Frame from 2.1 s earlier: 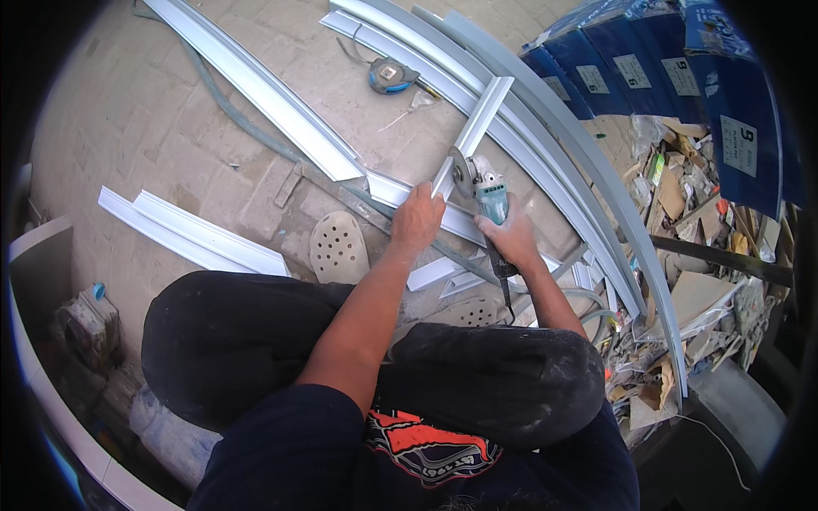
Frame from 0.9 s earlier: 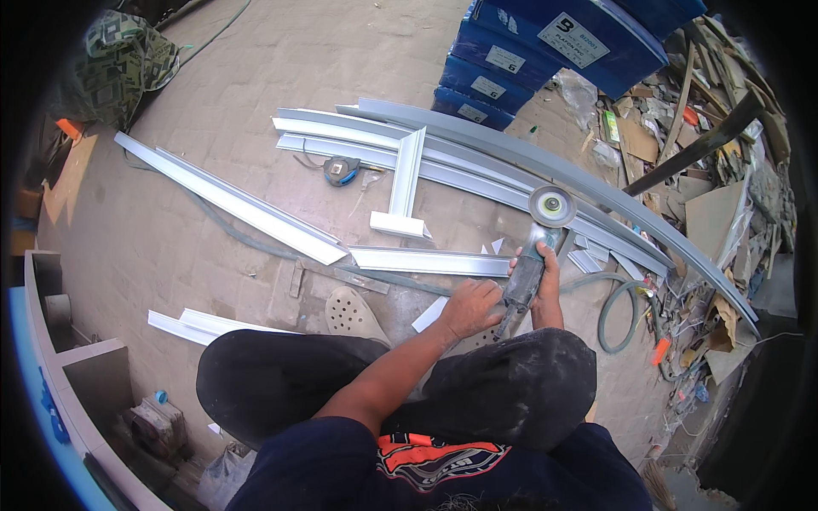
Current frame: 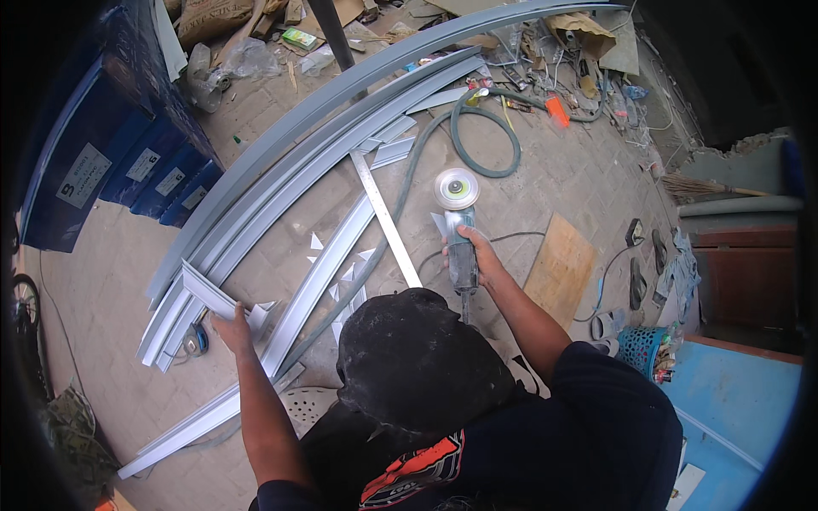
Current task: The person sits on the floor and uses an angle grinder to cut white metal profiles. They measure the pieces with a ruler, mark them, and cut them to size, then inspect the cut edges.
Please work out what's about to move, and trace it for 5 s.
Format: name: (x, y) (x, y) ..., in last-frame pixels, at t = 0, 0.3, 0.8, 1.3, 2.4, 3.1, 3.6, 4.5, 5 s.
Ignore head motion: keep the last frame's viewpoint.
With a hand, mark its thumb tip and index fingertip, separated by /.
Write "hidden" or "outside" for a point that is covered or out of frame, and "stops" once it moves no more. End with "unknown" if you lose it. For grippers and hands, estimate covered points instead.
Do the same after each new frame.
teal angle grinder: (459, 230) (477, 214) stops
medium white mitered profile piece: (211, 294) (226, 288) (223, 294) (223, 294) (191, 299) (165, 315) (139, 309) (145, 320) (144, 326)
left hand: (238, 303)/(213, 309) (238, 300)/(241, 311) (272, 329)/(256, 326) (247, 317)/(238, 323) (203, 313)/(196, 299) (183, 319)/(175, 307) (145, 313)/(151, 303) (135, 338)/(141, 324) (136, 345)/(142, 332)
right hand: (464, 226)/(452, 234) (482, 207)/(466, 218) (475, 206)/(462, 220) (471, 229)/(487, 220) (466, 236)/(487, 218) (457, 292)/(461, 269) (453, 349)/(449, 340) stops

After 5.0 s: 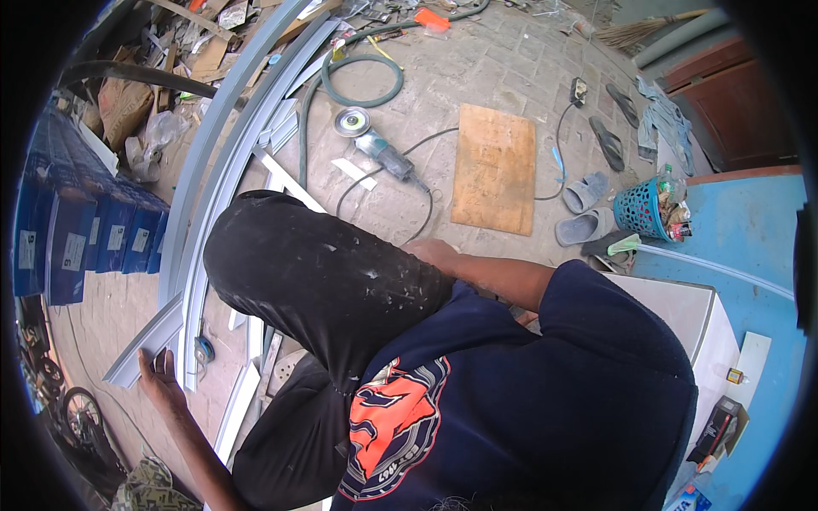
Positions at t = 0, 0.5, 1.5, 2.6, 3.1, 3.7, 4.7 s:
medium white mitered profile piece: (146, 341) (150, 340) (148, 333) (149, 308) (153, 309) (162, 322) (170, 364)
left hand: (139, 352)/(146, 346) (142, 351)/(145, 344) (134, 349)/(144, 339) (127, 350)/(137, 340) (125, 363)/(139, 352) (163, 341)/(144, 334) (148, 363)/(169, 343)
right hand: (402, 269)/(405, 263) (408, 266)/(408, 259) (308, 200)/(301, 193) (149, 270)/(160, 263) (143, 270)/(154, 278) (143, 275)/(160, 269) (310, 269)/(316, 264)

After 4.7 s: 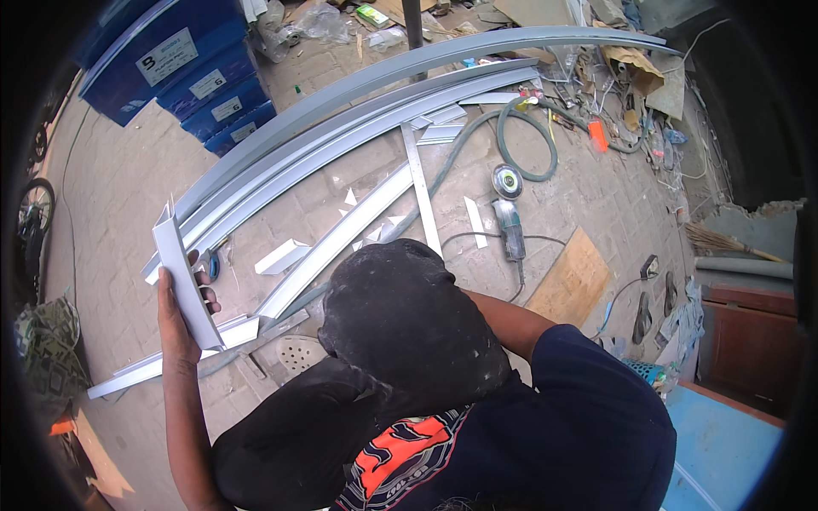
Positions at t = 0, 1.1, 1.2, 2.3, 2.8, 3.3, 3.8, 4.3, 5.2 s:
medium white mitered profile piece: (187, 281) (238, 276) (246, 280) (310, 287) (285, 306) (290, 302) (295, 308) (299, 309) (303, 309)
long steel ruler: (422, 192) (353, 207) (351, 217) (361, 203) (358, 233) (347, 244) (355, 237) stops
left hand: (162, 265)/(195, 252) (205, 253)/(242, 245) (220, 264)/(250, 250) (269, 282)/(299, 306) (280, 283)/(297, 314) (291, 287)/(305, 289) (288, 311)/(296, 318) (285, 318)/(293, 314) (281, 325)/(287, 328)
right hand: (383, 275)/(386, 272) (410, 177)/(419, 166) (399, 185)/(410, 169) (361, 211)/(383, 179) (362, 232)/(361, 204) (358, 238)/(343, 224) (356, 239)/(354, 220) (360, 231)/(364, 216) (367, 230)/(370, 215)

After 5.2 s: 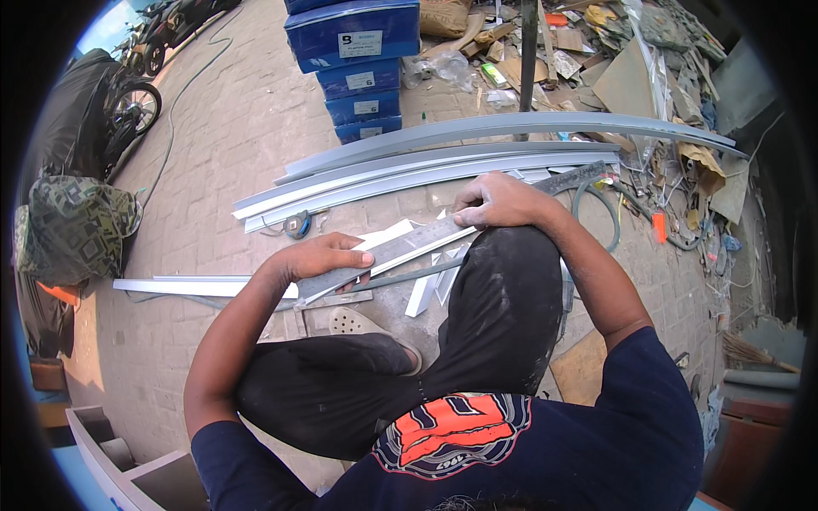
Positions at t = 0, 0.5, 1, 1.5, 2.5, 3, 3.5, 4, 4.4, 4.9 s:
medium white mitered profile piece: (394, 259) (399, 257) (397, 259) (397, 259) (392, 265) (400, 262) (398, 261) (399, 258) (310, 279) (299, 276)
long steel ruler: (455, 225) (453, 221) (454, 223) (453, 222) (442, 226) (444, 227) (453, 221) (448, 218) (515, 215) (512, 210)
left hand: (375, 260)/(371, 274) (376, 257)/(377, 243) (374, 259)/(375, 246) (374, 257)/(374, 240) (379, 247)/(378, 263) (382, 248)/(378, 261) (380, 253)/(372, 272) (366, 248)/(357, 271) (352, 251)/(338, 272) (342, 253)/(336, 258)
right hand: (463, 221)/(466, 216) (464, 215)/(469, 211) (463, 218)/(468, 213) (462, 218)/(466, 212) (466, 214)/(473, 215) (469, 212)/(475, 210) (465, 216)/(469, 207) (452, 218)/(453, 210) (428, 231)/(423, 219) (424, 229)/(417, 212)

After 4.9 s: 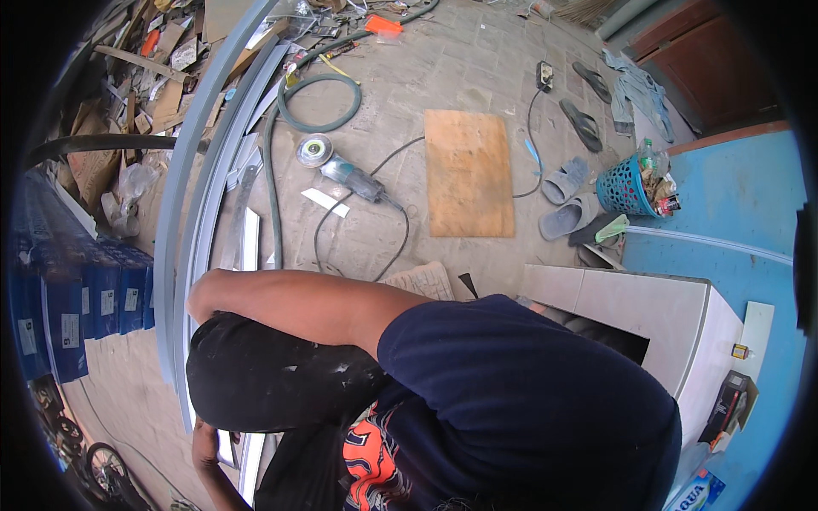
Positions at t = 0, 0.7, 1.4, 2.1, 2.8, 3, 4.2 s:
medium white mitered profile piece: (225, 447) (228, 445) (229, 447) (200, 420) (208, 418) (205, 416) (162, 366)
long steel ruler: (242, 217) (234, 223) (236, 220) (238, 215) (251, 198) (266, 213) (124, 268)
left hand: (215, 409)/(224, 407) (216, 413)/(232, 420) (214, 413)/(230, 418) (186, 411)/(201, 408) (191, 413)/(209, 415) (187, 413)/(205, 412) (144, 419)/(146, 385)
right hand: (220, 326)/(209, 317) (213, 326)/(206, 317) (210, 342)/(204, 332) (210, 321)/(208, 310) (214, 303)/(211, 294) (214, 303)/(210, 295) (138, 295)/(150, 287)

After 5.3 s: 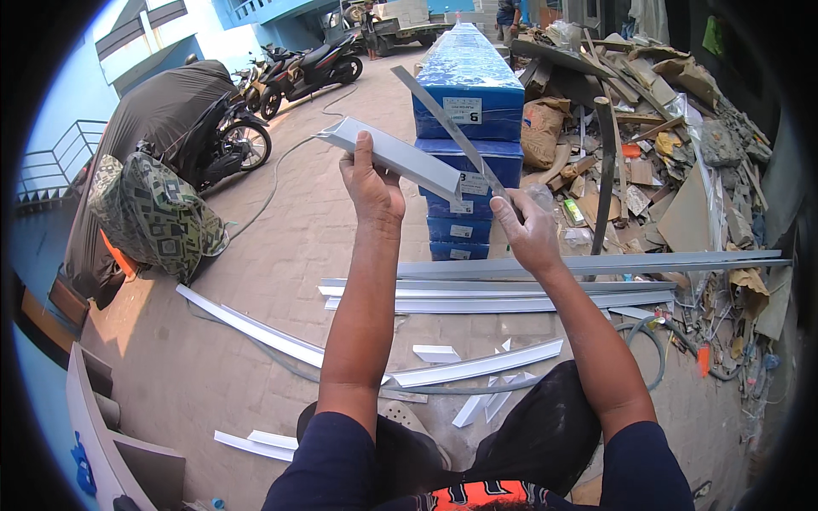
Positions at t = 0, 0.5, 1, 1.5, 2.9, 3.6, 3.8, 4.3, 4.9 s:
medium white mitered profile piece: (394, 157) (373, 215) (349, 219) (358, 223) (472, 311) stops
short white profile offcut: (436, 353) (436, 353) (436, 353) (436, 353) (443, 354) (452, 327) stops
long steel ruler: (486, 172) (456, 244) (443, 250) (443, 256) (464, 230) (495, 227) (494, 222) (512, 215) (506, 224)
left hand: (358, 136)/(360, 139) (329, 188)/(335, 187) (307, 194)/(311, 190) (305, 206)/(315, 195) (430, 361)/(423, 346) (379, 318)/(375, 308) (423, 341)/(426, 319) (460, 330)/(464, 312) (467, 331)/(471, 313)
right hand: (495, 198)/(501, 190) (454, 256)/(455, 230) (437, 264)/(440, 238) (434, 266)/(429, 232) (477, 241)/(477, 223) (503, 243)/(506, 221) (495, 238)/(504, 215) (531, 238)/(535, 226) (527, 248)/(533, 236)

